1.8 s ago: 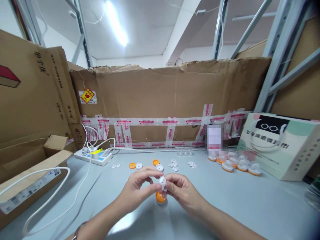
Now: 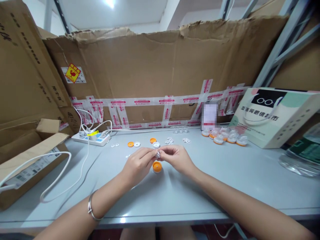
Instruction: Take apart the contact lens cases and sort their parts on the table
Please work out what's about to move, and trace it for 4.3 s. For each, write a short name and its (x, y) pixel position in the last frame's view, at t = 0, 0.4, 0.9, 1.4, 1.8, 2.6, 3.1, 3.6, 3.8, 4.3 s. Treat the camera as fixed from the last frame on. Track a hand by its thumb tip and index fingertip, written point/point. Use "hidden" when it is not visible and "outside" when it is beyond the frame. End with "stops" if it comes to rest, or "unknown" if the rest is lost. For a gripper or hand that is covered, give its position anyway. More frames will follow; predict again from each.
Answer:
white lens holder stem: (158, 156) (156, 155) (151, 149) (146, 146) (149, 147) (153, 151) (155, 155) (156, 155) (155, 156) (149, 151)
white lens basket flap: (158, 155) (158, 154) (164, 140) (175, 143) hidden hidden hidden hidden hidden hidden
white lens basket flap: hidden hidden (150, 148) (146, 145) (149, 145) (155, 150) (157, 154) (157, 154) (157, 155) (172, 138)
left hand: (155, 156)/(160, 154) (154, 157)/(158, 154) (151, 153)/(152, 147) (149, 147)/(151, 142) (151, 149)/(148, 147) (152, 154)/(156, 150) (153, 158)/(157, 154) (153, 159)/(157, 154) (154, 159)/(158, 155) (149, 153)/(152, 149)
right hand: (156, 153)/(154, 153) (156, 152)/(156, 153) (166, 140)/(166, 142) (176, 142)/(176, 143) (169, 141)/(168, 142) (154, 152)/(157, 152) (156, 153)/(152, 154) (156, 152)/(155, 154) (155, 153)/(155, 154) (172, 137)/(171, 138)

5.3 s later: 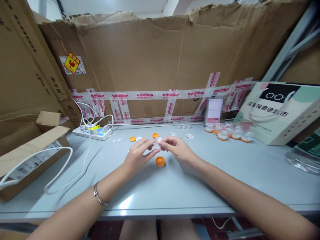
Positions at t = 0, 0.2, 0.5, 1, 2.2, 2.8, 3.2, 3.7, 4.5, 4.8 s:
orange cap: (160, 161) (160, 161) (160, 161) (160, 161) (151, 139) stops
white lens holder stem: (159, 140) (190, 125) (196, 137) stops
tiny white gear: hidden hidden hidden hidden hidden hidden hidden (160, 161) (139, 155) (132, 153)
left hand: (158, 150)/(159, 141) (158, 152)/(159, 142) (158, 154)/(161, 149) (161, 169)/(157, 161) (159, 169)/(159, 162) (159, 171)/(159, 159) (158, 163)/(158, 163) (159, 164)/(157, 166) unknown
right hand: (159, 141)/(160, 146) (187, 127)/(190, 131) (197, 137)/(203, 140) (165, 163)/(166, 153) (151, 142)/(150, 137) (161, 161)/(160, 151) (160, 169)/(160, 160) stops

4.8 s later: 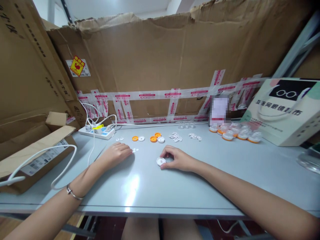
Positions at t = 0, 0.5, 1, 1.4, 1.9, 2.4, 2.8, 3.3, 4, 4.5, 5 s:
tiny white gear: hidden hidden hidden (158, 153) (127, 153) hidden hidden hidden hidden hidden hidden
left hand: (130, 152)/(131, 154) (163, 164)/(164, 164) (163, 165)/(161, 164) (157, 154)/(156, 155) (125, 153)/(125, 154) (133, 151)/(136, 148) (135, 153)/(138, 153) (157, 161)/(157, 162) (160, 161)/(159, 162) stops

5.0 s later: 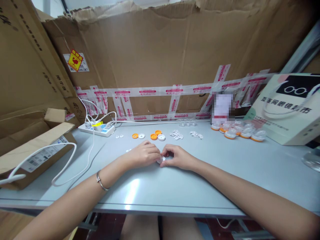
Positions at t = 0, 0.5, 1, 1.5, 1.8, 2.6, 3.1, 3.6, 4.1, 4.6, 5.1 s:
white round gear housing: (163, 159) (164, 160) (161, 159) (159, 159) (159, 159) (161, 159) (160, 158) (144, 137) (135, 139) stops
tiny white gear: hidden hidden (159, 151) (112, 138) (113, 145) hidden hidden hidden hidden hidden hidden
small white gear wheel: hidden hidden hidden hidden hidden hidden hidden (161, 159) (161, 159) (161, 159) (116, 134)
left hand: (161, 160)/(159, 159) (160, 160)/(158, 160) (158, 152)/(158, 154) (114, 139)/(114, 141) (112, 147)/(112, 148) (160, 160)/(159, 159) (161, 163)/(162, 154) (145, 142)/(144, 135) (135, 142)/(134, 138) (161, 162)/(163, 161) (118, 135)/(119, 138)
right hand: (160, 167)/(163, 159) (160, 166)/(163, 159) (159, 166)/(162, 159) (159, 166)/(161, 159) (159, 166)/(160, 158) (159, 166)/(160, 158) (160, 167)/(160, 155) (164, 173)/(161, 150) (163, 171)/(162, 151) (164, 172)/(162, 152) (164, 167)/(163, 152)

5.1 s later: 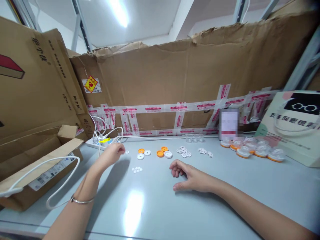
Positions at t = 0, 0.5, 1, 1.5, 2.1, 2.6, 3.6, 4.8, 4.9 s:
orange and white lens case cap: hidden hidden (242, 156) (167, 182) (168, 176) stops
clear lens case cup: hidden hidden (244, 150) (168, 178) (168, 172) stops
white lens holder stem: hidden hidden hidden (168, 178) (168, 172) (168, 171) (169, 171) (168, 174) (168, 174)
left hand: (125, 152)/(127, 155) (120, 154)/(121, 153) (121, 151)/(120, 149) (149, 165)/(151, 158) (174, 184)/(167, 174) (174, 184)/(165, 175) (172, 185)/(168, 165) stops
right hand: (175, 191)/(172, 172) (209, 135)/(210, 138) (236, 152)/(244, 150) (168, 187)/(168, 177) (165, 180)/(173, 172) (164, 178)/(174, 173) (166, 179)/(170, 169) (169, 178)/(165, 161) (169, 179)/(165, 160)

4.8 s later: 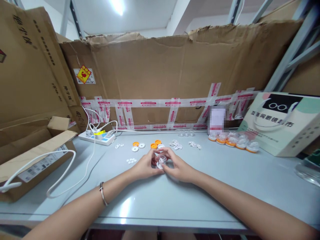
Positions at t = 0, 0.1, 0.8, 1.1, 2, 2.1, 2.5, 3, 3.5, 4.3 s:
clear lens case cup: (162, 159) (162, 159) (176, 128) (174, 133) stops
white lens holder stem: (161, 163) (161, 163) (160, 163) (160, 164) (160, 161) (160, 161) (162, 152) (164, 145) (160, 146) (164, 151)
white lens basket flap: hidden hidden hidden hidden hidden hidden (163, 151) (165, 142) (161, 146) (165, 150)
left hand: (163, 171)/(161, 155) (163, 171)/(161, 155) (163, 174)/(161, 156) (163, 174)/(161, 157) (163, 171)/(160, 164) (163, 171)/(160, 164) (165, 173)/(162, 163) (160, 148)/(163, 143) (162, 149)/(163, 145) (161, 153)/(165, 151)
right hand: (162, 166)/(158, 152) (161, 167)/(158, 151) (175, 131)/(174, 127) (174, 133)/(172, 131) (159, 163)/(158, 166) (160, 163)/(158, 166) (163, 153)/(159, 151) (166, 145)/(164, 139) (165, 144)/(160, 145) (163, 149)/(160, 150)

